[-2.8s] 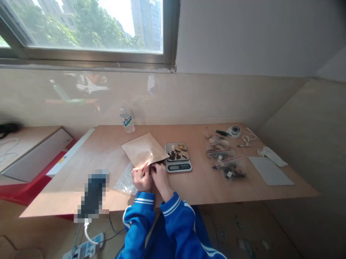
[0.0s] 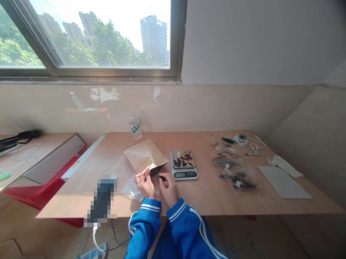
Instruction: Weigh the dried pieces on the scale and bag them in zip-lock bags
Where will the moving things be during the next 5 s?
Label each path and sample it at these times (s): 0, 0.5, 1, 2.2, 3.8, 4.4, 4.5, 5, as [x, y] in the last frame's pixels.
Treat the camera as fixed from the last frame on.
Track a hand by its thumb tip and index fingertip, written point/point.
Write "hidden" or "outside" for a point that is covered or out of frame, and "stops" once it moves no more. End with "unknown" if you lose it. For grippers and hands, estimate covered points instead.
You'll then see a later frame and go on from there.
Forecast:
small dark dried piece: hidden hidden hidden hidden hidden [161, 174] [171, 173] [177, 155]
right hand: [162, 178]/[159, 175] [167, 179]/[165, 175] [176, 180]/[172, 177] [192, 179]/[186, 178] [147, 169]/[148, 167] [165, 176]/[161, 171] [173, 176]/[169, 171] [178, 153]/[175, 153]

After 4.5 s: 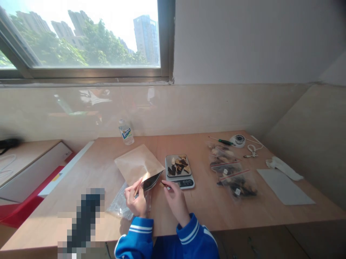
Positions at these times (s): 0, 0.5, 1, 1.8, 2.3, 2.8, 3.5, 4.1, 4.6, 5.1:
brown kraft paper pouch: [139, 165] [139, 165] [138, 166] [137, 155] stops
clear zip-lock bag: [120, 203] [120, 203] [120, 203] [137, 193] [158, 201] [148, 203] [150, 203] [158, 201] [163, 197] [158, 195]
small dark dried piece: [165, 186] [172, 164] hidden hidden hidden hidden hidden hidden hidden hidden
handful of dried pieces: [181, 165] [181, 165] [181, 165] [181, 165] [181, 165] [181, 165] [183, 166] [186, 165] [164, 183] [158, 187]
left hand: [142, 183]/[140, 180] [141, 184]/[141, 179] [140, 185]/[139, 179] [139, 200]/[140, 194] [165, 210]/[165, 203] [143, 203]/[139, 202] [147, 202]/[145, 198] [156, 193]/[153, 185] [158, 188]/[156, 181] [149, 189]/[147, 184]
right hand: [167, 189]/[163, 183] [173, 162]/[169, 161] [168, 212]/[160, 210] [172, 216]/[166, 218] [164, 203]/[163, 204] [180, 176]/[181, 165] [183, 163]/[180, 159] [188, 158]/[185, 157] [160, 178]/[156, 181] [165, 177]/[158, 172]

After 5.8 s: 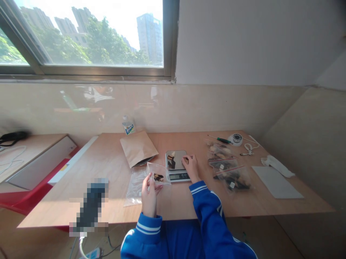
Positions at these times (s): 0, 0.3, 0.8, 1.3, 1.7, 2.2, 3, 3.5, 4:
handful of dried pieces: [171, 162] [171, 162] [171, 162] [173, 161] [176, 160] [183, 160] [181, 164] [165, 180] hidden
few dried pieces: [185, 160] [182, 158] [159, 174] hidden hidden hidden hidden hidden hidden
left hand: [153, 177]/[151, 174] [154, 178]/[152, 174] [151, 180]/[149, 176] [153, 180]/[152, 174] [155, 181]/[154, 174] [156, 180]/[154, 174] [154, 183]/[152, 180] [157, 180]/[155, 174] [156, 184]/[154, 179]
right hand: [184, 158]/[182, 158] [178, 157]/[177, 157] [161, 165]/[155, 162] [172, 162]/[170, 158] [178, 160]/[175, 154] [185, 155]/[184, 152] [180, 162]/[179, 159] [178, 162]/[177, 158] [168, 187]/[169, 177]

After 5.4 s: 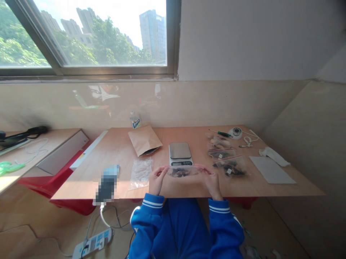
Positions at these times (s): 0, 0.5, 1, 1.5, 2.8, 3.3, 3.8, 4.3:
clear zip-lock bag: [181, 172] [181, 175] [179, 175] [175, 175] [173, 178] stops
left hand: [168, 168]/[169, 168] [165, 171]/[165, 170] [164, 170]/[164, 171] [168, 171]/[168, 172] [168, 173]/[167, 177] [164, 173]/[163, 174] stops
right hand: [197, 168]/[195, 167] [198, 168]/[196, 167] [196, 165]/[195, 162] [172, 168]/[172, 172] [172, 170]/[171, 174] [174, 172]/[174, 176] [170, 172]/[170, 171] [171, 170]/[171, 172]

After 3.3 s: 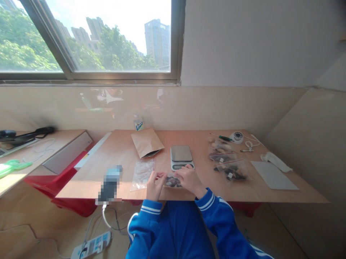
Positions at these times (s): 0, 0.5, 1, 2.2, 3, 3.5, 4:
clear zip-lock bag: [175, 181] [173, 181] [174, 179] [174, 180] [176, 178] [221, 171] [220, 170]
left hand: [166, 175]/[165, 176] [166, 176]/[166, 177] [167, 175]/[167, 176] [164, 176]/[166, 176] [162, 174]/[163, 174] [160, 170]/[161, 176] [147, 159]/[145, 155]
right hand: [176, 174]/[175, 178] [172, 174]/[172, 173] [173, 172]/[173, 174] [177, 174]/[177, 179] [189, 174]/[182, 174] [229, 158]/[230, 158] [217, 173]/[220, 168]

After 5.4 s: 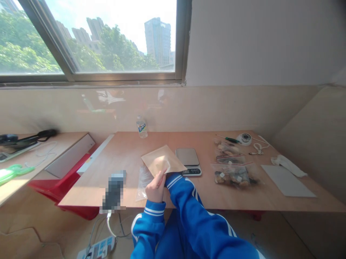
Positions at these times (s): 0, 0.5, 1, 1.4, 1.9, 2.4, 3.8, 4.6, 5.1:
bunch of dark dried slices: hidden hidden hidden [165, 174] [195, 156] [192, 156] [187, 157] stops
left hand: [164, 175]/[165, 169] [161, 170]/[162, 165] [160, 172]/[162, 166] [160, 168]/[161, 162] [157, 160]/[158, 156] [160, 163]/[161, 159] [155, 165]/[156, 160] [152, 165]/[153, 161] [156, 171]/[157, 165]

